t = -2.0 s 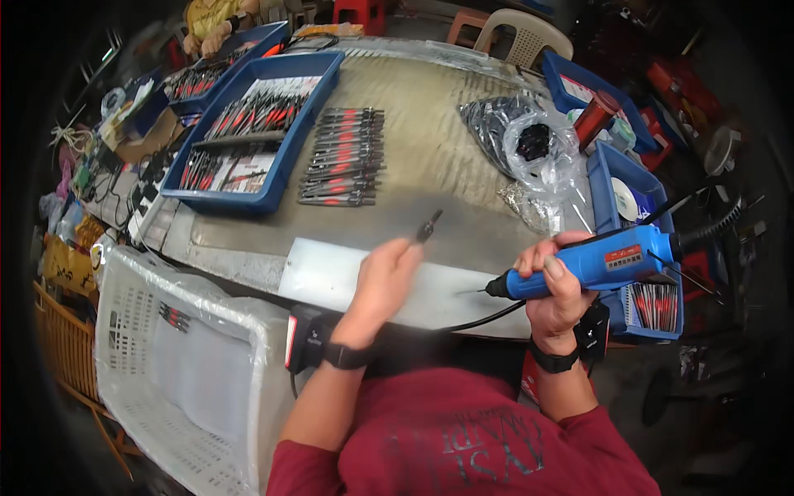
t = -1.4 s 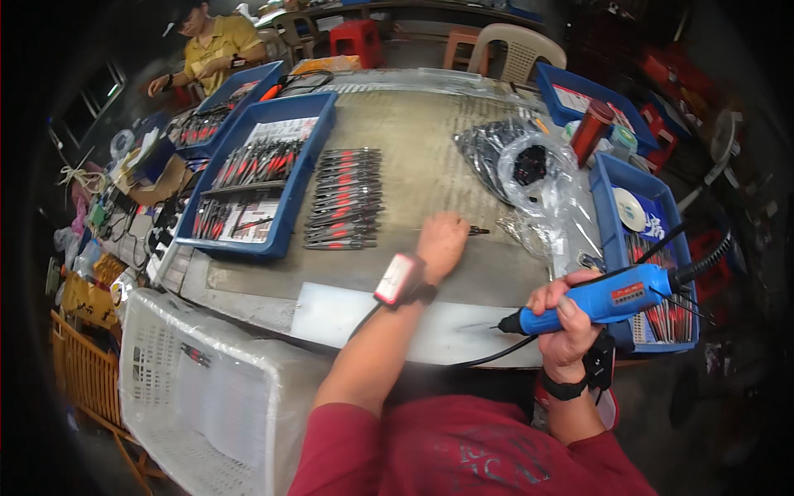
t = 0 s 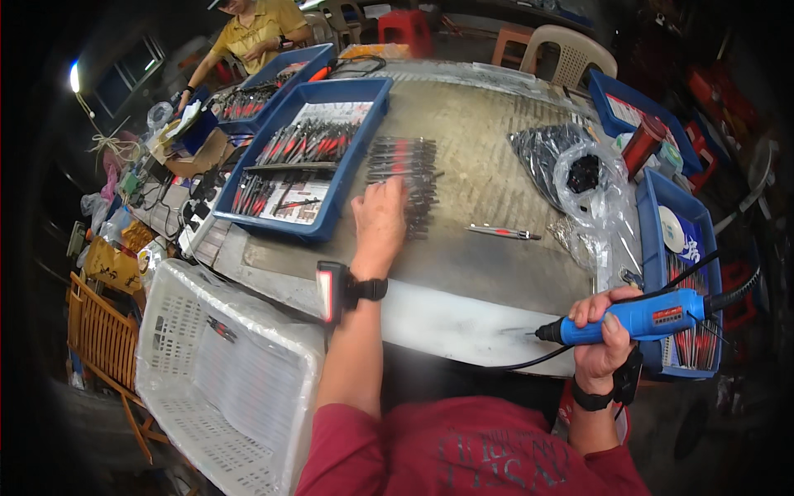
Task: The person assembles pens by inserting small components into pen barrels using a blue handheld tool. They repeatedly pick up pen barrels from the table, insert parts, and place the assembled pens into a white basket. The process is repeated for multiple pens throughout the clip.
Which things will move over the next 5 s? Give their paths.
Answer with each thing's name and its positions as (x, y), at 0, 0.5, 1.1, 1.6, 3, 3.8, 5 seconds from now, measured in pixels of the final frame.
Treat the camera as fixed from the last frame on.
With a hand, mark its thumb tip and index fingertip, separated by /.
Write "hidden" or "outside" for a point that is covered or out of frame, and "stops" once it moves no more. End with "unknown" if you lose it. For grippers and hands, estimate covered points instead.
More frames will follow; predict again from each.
blue electric screwdriver: (635, 319) (626, 321) (592, 324) (566, 321) (550, 314) (544, 308) (629, 320)
grey and red pen-like compass: (407, 228) (461, 342) (465, 347) (467, 347) (465, 347) (465, 346) (469, 269)
left hand: (407, 200)/(403, 188) (456, 360)/(459, 362) (460, 362)/(466, 375) (464, 364)/(468, 378) (465, 359)/(470, 376) (465, 358)/(471, 375) (465, 277)/(458, 269)
right hand: (606, 321)/(620, 288) (594, 323)/(611, 288) (544, 341)/(564, 292) (510, 341)/(535, 291) (473, 336)/(485, 300) (468, 329)/(487, 290) (582, 319)/(604, 284)

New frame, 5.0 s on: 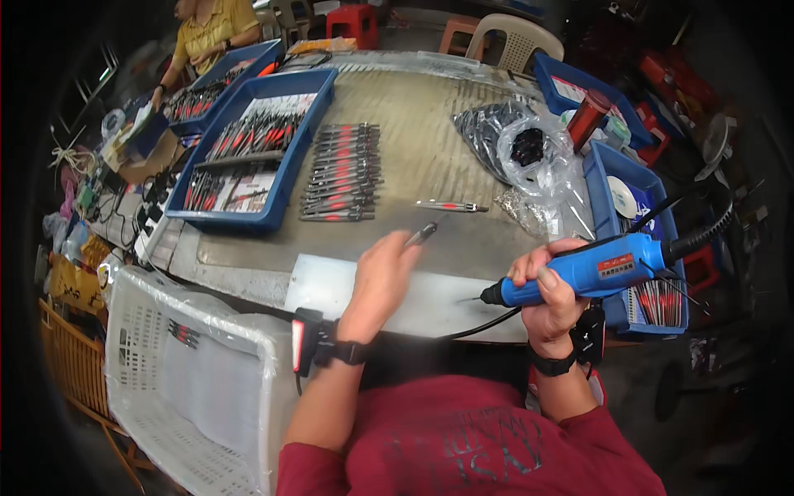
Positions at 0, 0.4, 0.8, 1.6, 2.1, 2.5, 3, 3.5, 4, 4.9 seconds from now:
blue electric screwdriver: (586, 272) (596, 279) (591, 276) (581, 272) (577, 273) (578, 272) (573, 271) (549, 274) (515, 276) (499, 280)
grey and red pen-like compass: (417, 239) (461, 214) (459, 218) (448, 215) stops
grey and red pen-like compass: (337, 217) (337, 217) (337, 217) (337, 217) (337, 217) (355, 212) (417, 312) (415, 322) stops
grey and red pen-like compass: hidden hidden hidden hidden hidden (356, 224) (340, 232) stops
left hand: (415, 252)/(408, 245) (450, 225)/(449, 217) (445, 222)/(447, 217) (342, 212)/(339, 201) (346, 213)/(341, 203) (350, 212)/(347, 200) (412, 333)/(416, 334) (415, 338)/(422, 351) (420, 336)/(426, 352) (421, 338)/(428, 355)
right hand: (537, 275)/(555, 240) (556, 283)/(568, 252) (554, 282)/(568, 250) (545, 281)/(558, 243) (543, 280)/(557, 245) (541, 278)/(557, 244) (538, 278)/(553, 241) (503, 293)/(518, 248) (461, 304)/(476, 252) (423, 305)/(433, 281)

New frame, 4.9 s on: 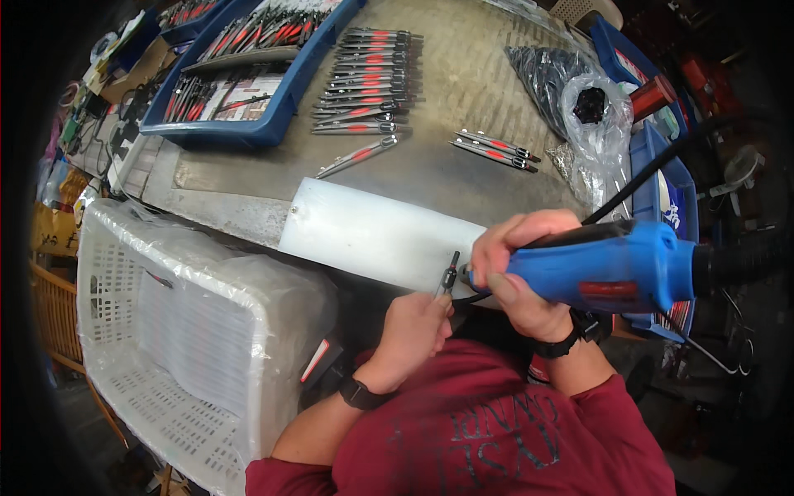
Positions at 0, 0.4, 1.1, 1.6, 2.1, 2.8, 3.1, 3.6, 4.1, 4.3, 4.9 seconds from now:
blue electric screwdriver: (586, 265) (566, 248) (583, 245) (572, 242) (533, 217) (659, 271) (657, 272) (654, 271) (649, 268) (650, 266) (643, 268)
grey and red pen-like compass: (447, 280) (447, 283) (447, 278) (447, 278) (445, 287) (469, 176) (505, 168) (491, 167) stops
grey and red pen-like compass: (360, 155) (360, 155) (360, 155) (360, 155) (360, 155) (360, 155) (360, 155) (360, 155) (377, 146) (400, 142) (442, 287)
left hand: (445, 298)/(449, 319) (445, 296)/(449, 322) (447, 293)/(451, 312) (447, 294)/(451, 315) (445, 298)/(447, 325) (469, 186)/(457, 178) (490, 179)/(491, 167) (463, 164)/(462, 156) (366, 155)/(359, 146) (387, 156)/(381, 147) (433, 305)/(433, 319)
right hand: (481, 275)/(500, 246) (454, 268)/(475, 232) (488, 274)/(512, 212) (463, 271)/(492, 216) (435, 252)/(448, 230) (620, 264)/(638, 226) (622, 265)/(639, 232) (623, 265)/(643, 232) (617, 263)/(638, 225) (618, 261)/(639, 225) (619, 269)/(625, 219)

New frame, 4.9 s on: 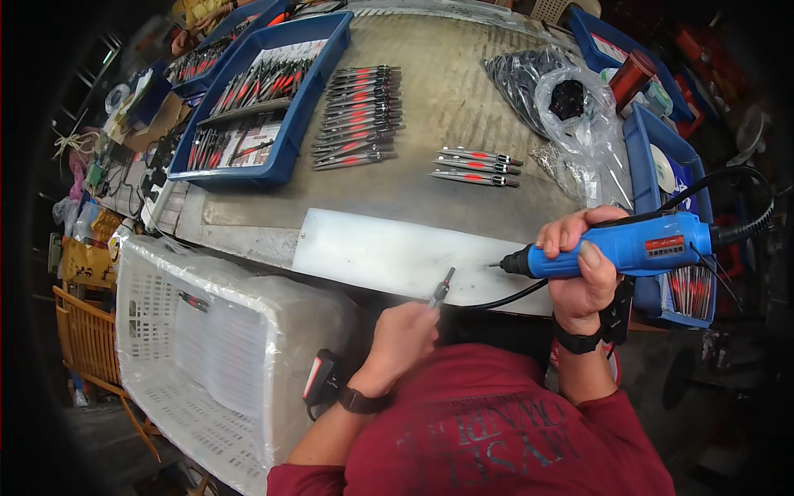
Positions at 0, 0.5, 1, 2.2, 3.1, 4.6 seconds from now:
blue electric screwdriver: (618, 248) (585, 256) (564, 254) (534, 244) (527, 235) (635, 257)
grey and red pen-like compass: (439, 294) (441, 287) (441, 287) (444, 288) (441, 287) (473, 145)
left hand: (434, 312)/(436, 325) (440, 303)/(446, 317) (443, 303)/(448, 319) (446, 306)/(450, 326) (446, 300)/(451, 317) (459, 158)/(454, 147)
right hand: (588, 253)/(592, 202) (526, 280)/(548, 214) (497, 278)/(520, 214) (436, 272)/(460, 239) (445, 272)/(462, 216) (588, 261)/(607, 219)

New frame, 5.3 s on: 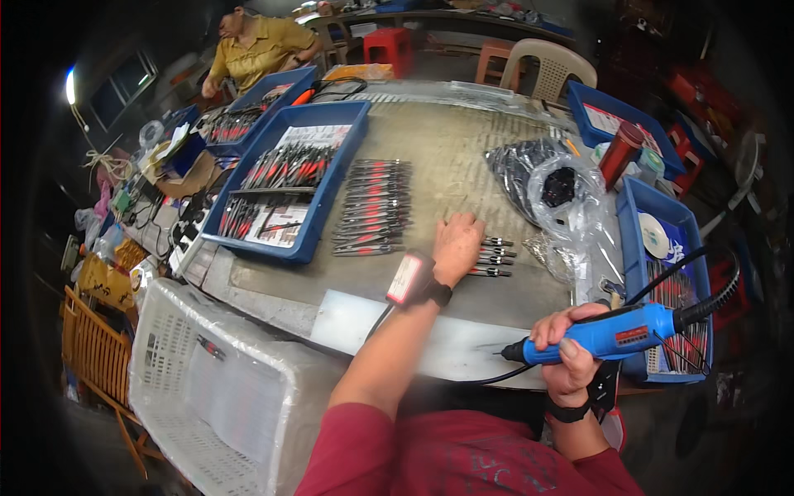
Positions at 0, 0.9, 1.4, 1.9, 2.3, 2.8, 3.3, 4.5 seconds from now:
blue electric screwdriver: (600, 336) (589, 332) (588, 334) (590, 337) (591, 335) (587, 337) (578, 338) (524, 343)
grey and red pen-like compass: (366, 250) (366, 250) (366, 250) (382, 248) (419, 291) (443, 364) stops
left hand: (477, 237)/(474, 232) (372, 243)/(369, 233) (369, 241)/(375, 234) (370, 233)/(374, 218) (416, 309)/(414, 290) (441, 379)/(444, 388) (444, 376)/(449, 389) (445, 376)/(449, 392)
right hand: (561, 347)/(581, 309) (555, 344)/(571, 306) (557, 344)/(570, 307) (560, 346)/(573, 309) (559, 347)/(572, 309) (555, 346)/(571, 307) (549, 348)/(565, 307) (474, 365)/(497, 313)

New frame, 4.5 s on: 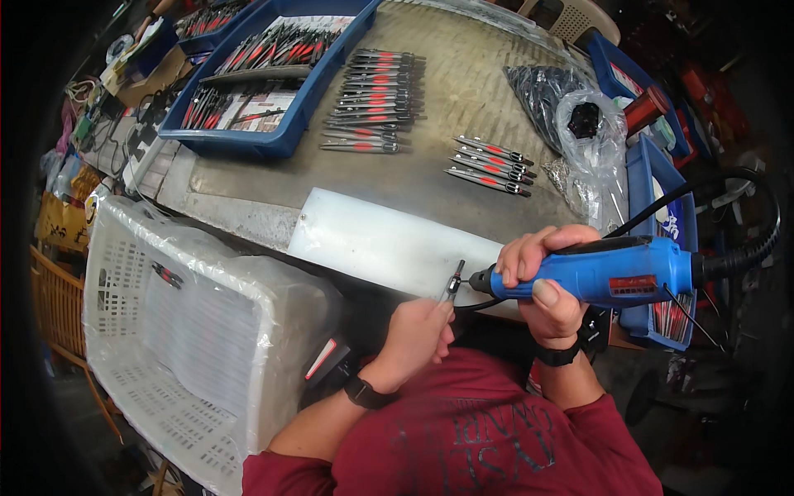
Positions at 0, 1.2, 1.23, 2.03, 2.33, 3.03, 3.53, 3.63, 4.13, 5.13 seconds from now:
blue electric screwdriver: (593, 272) (560, 248) (561, 247) (568, 246) (566, 244) (523, 225) (617, 262) (631, 267) (638, 277) (635, 272)
grey and red pen-like compass: (450, 286) (451, 286) (451, 287) (450, 287) (450, 287) (449, 292) (458, 278) (463, 248) (518, 173) (510, 172)
left hand: (449, 303)/(452, 323) (451, 300)/(451, 321) (450, 300)/(451, 321) (452, 300)/(454, 320) (451, 300)/(455, 320) (450, 303)/(452, 326) (448, 294)/(451, 314) (446, 266)/(441, 283) (482, 179)/(487, 170) (368, 161)/(363, 146)
right hand: (533, 293)/(557, 231) (477, 270)/(493, 229) (480, 272)/(498, 230) (488, 271)/(509, 215) (483, 271)/(507, 218) (445, 260)/(455, 228) (551, 268)/(582, 220) (578, 269)/(605, 224) (600, 274)/(617, 240) (602, 273)/(620, 240)

